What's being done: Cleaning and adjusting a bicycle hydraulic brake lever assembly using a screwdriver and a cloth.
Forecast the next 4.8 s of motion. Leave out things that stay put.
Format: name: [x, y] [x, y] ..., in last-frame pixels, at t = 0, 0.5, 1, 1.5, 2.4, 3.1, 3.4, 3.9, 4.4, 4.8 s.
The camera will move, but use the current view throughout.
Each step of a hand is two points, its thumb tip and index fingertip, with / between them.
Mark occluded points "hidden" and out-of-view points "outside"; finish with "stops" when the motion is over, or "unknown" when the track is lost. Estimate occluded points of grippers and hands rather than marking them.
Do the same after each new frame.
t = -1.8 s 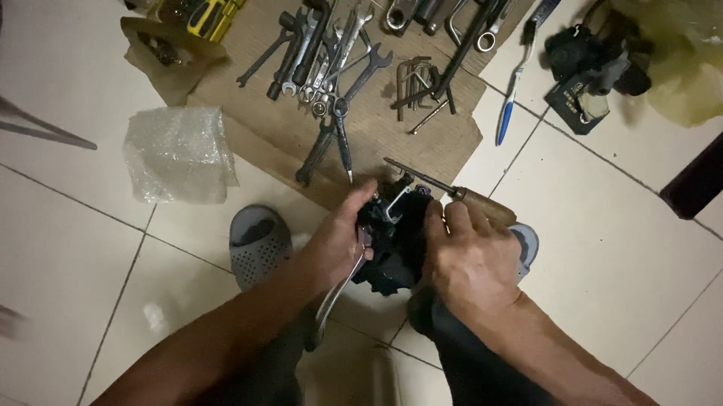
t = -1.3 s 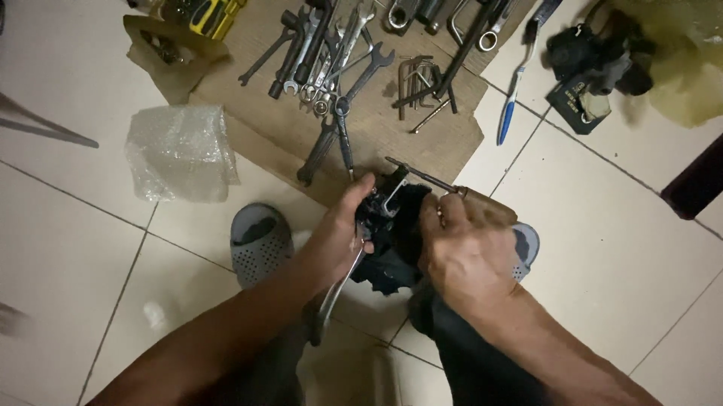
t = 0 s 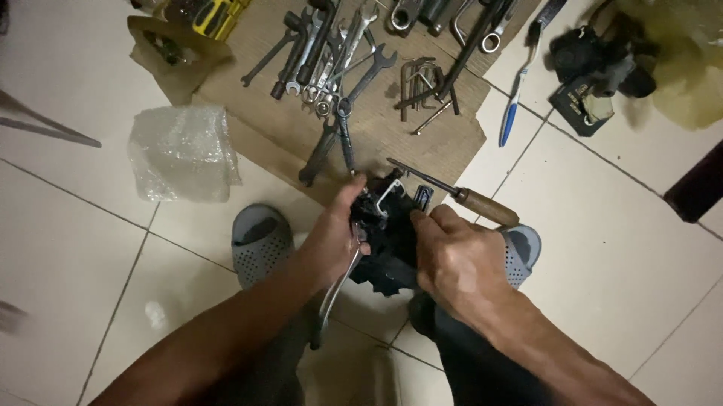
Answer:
brake master cylinder with silver lever: [378, 201] [383, 198] [360, 174] [372, 168] [385, 171] [392, 175] [395, 177] [379, 177] [382, 175] [382, 171]
black cloth: [389, 253] [389, 252] [381, 243] [381, 243] [386, 241] [390, 239] [389, 242] [385, 238] stops
thin dark screwdriver: hidden hidden [428, 229] hidden hidden [439, 208] [433, 207] hidden hidden hidden
left hand: [367, 175]/[387, 193] [366, 184]/[378, 181] [338, 140]/[361, 162] [347, 128]/[373, 153] [372, 132]/[394, 162] [420, 216]/[410, 191] [414, 214]/[393, 193] [396, 197]/[365, 179] [389, 189]/[362, 139] [382, 188]/[359, 139]
right hand: [425, 248]/[416, 219] [424, 232]/[426, 228] [446, 245]/[432, 226] [477, 256]/[457, 221] [431, 215]/[440, 205] [440, 216]/[440, 202] [426, 213]/[425, 200] [412, 205]/[407, 197] [407, 197]/[402, 192] [402, 195]/[401, 189]

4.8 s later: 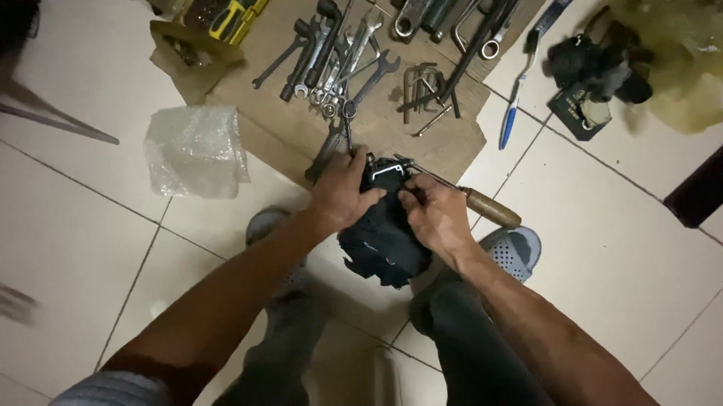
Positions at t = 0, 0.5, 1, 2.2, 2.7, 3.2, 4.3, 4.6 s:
left hand: [384, 188]/[363, 141] [386, 199]/[382, 167] [373, 188]/[377, 183] [373, 190]/[368, 192] [373, 194]/[372, 186] [375, 191]/[371, 183] [371, 203]/[370, 195] [368, 195]/[367, 189]
right hand: [403, 194]/[402, 188] [401, 187]/[404, 177] [391, 187]/[387, 182] [395, 196]/[393, 188] [394, 190]/[394, 191] [390, 182]/[385, 186] [392, 197]/[388, 191] [393, 187]/[390, 183]

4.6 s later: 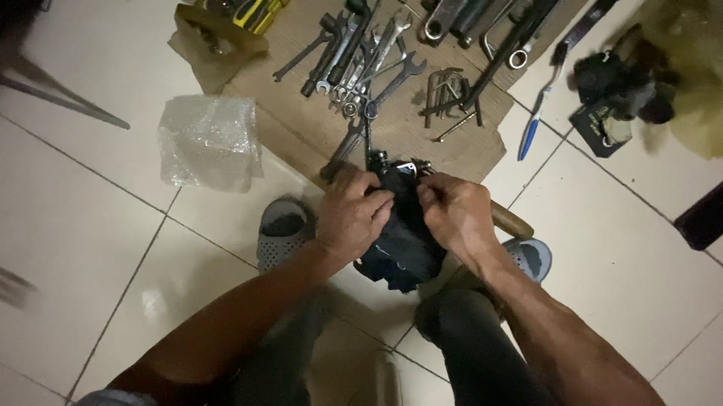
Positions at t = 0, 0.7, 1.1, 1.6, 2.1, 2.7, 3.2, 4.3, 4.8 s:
black cloth: [402, 240] [401, 239] [403, 242] [408, 238] [401, 243] [401, 243] [409, 239] [417, 237] [416, 241]
left hand: [392, 198]/[391, 192] [390, 199]/[388, 194] [391, 201]/[388, 196] [392, 203]/[393, 195] [395, 201]/[400, 190] [396, 201]/[398, 182] [395, 199]/[400, 187] [398, 210]/[399, 201] [410, 248]/[414, 241]
right hand: [418, 191]/[414, 187] [413, 189]/[406, 184] [418, 188]/[420, 195] [431, 182]/[435, 187] [428, 199]/[426, 194] [417, 188]/[413, 190] [434, 183]/[431, 192] [421, 181]/[413, 175] [444, 231]/[440, 226]

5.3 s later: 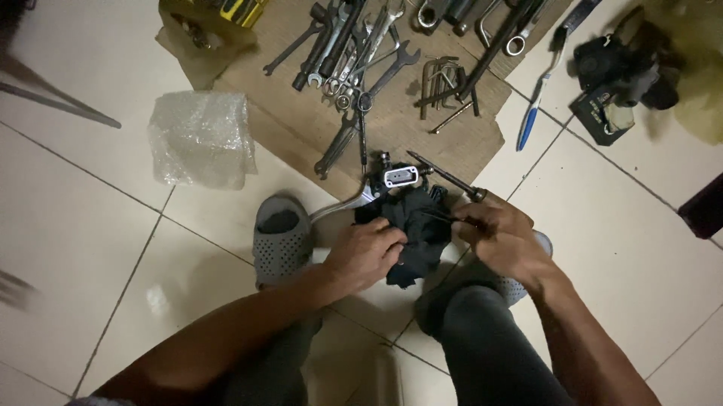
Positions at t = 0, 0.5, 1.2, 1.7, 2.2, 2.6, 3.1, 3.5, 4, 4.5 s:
black cloth: [416, 237] [415, 235] [413, 235] [413, 234] [414, 239] [408, 235] [408, 235] [410, 233] [404, 236] [397, 241]
left hand: [402, 245]/[403, 243] [406, 239]/[402, 232] [392, 222]/[391, 208] [389, 221]/[386, 200] [418, 222]/[405, 230] [405, 203]/[398, 212] [406, 203]/[379, 202] [405, 199]/[389, 188] [404, 190]/[402, 180] [400, 188]/[401, 176]
right hand: [455, 222]/[452, 213] [451, 220]/[445, 217] [462, 217]/[463, 209] [450, 252]/[453, 253] [450, 199]/[452, 205] [447, 220]/[444, 204] [439, 219]/[432, 204] [436, 206]/[431, 184] [433, 208]/[429, 191] [425, 199]/[422, 192]

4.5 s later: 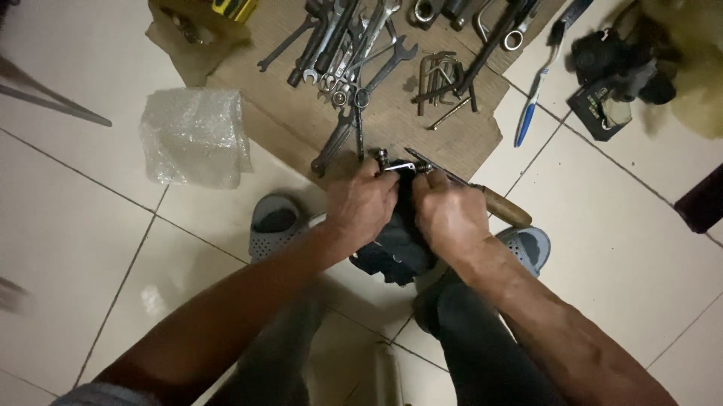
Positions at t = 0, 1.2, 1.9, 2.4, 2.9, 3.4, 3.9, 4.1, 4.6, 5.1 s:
left hand: [399, 184]/[399, 173] [396, 181]/[401, 174] [390, 181]/[391, 184] [398, 182]/[392, 180] [387, 191]/[385, 181] [382, 204]/[388, 194] [384, 203]/[389, 196] [385, 205]/[391, 195] stops
right hand: [423, 195]/[421, 189] [416, 198]/[417, 196] [417, 203]/[415, 190] [426, 196]/[423, 184] [427, 182]/[432, 186] [415, 178]/[415, 175] [413, 192]/[417, 189] [418, 199]/[426, 201] [412, 190]/[414, 183] [425, 188]/[432, 188]

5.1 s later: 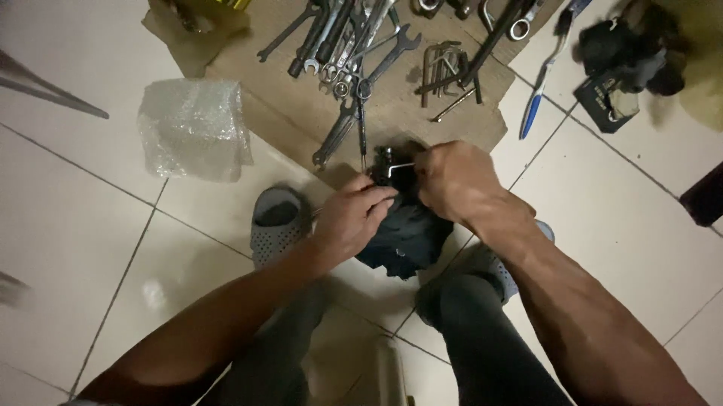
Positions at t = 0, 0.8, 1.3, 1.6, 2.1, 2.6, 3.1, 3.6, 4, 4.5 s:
left hand: [390, 199]/[398, 189] [399, 205]/[400, 192] [404, 207]/[408, 195] [408, 206]/[412, 198] [398, 211]/[404, 201] [400, 210]/[408, 199] [400, 212]/[405, 197] [400, 215]/[405, 202] [406, 221]/[406, 202] [406, 191]/[408, 146]
right hand: [428, 181]/[435, 182] [412, 189]/[408, 187] [431, 188]/[429, 182] [428, 200]/[427, 190] [440, 167]/[428, 159] [418, 188]/[414, 187] [425, 195]/[422, 188] [440, 175]/[434, 172] [450, 207]/[434, 195] [438, 227]/[438, 218]

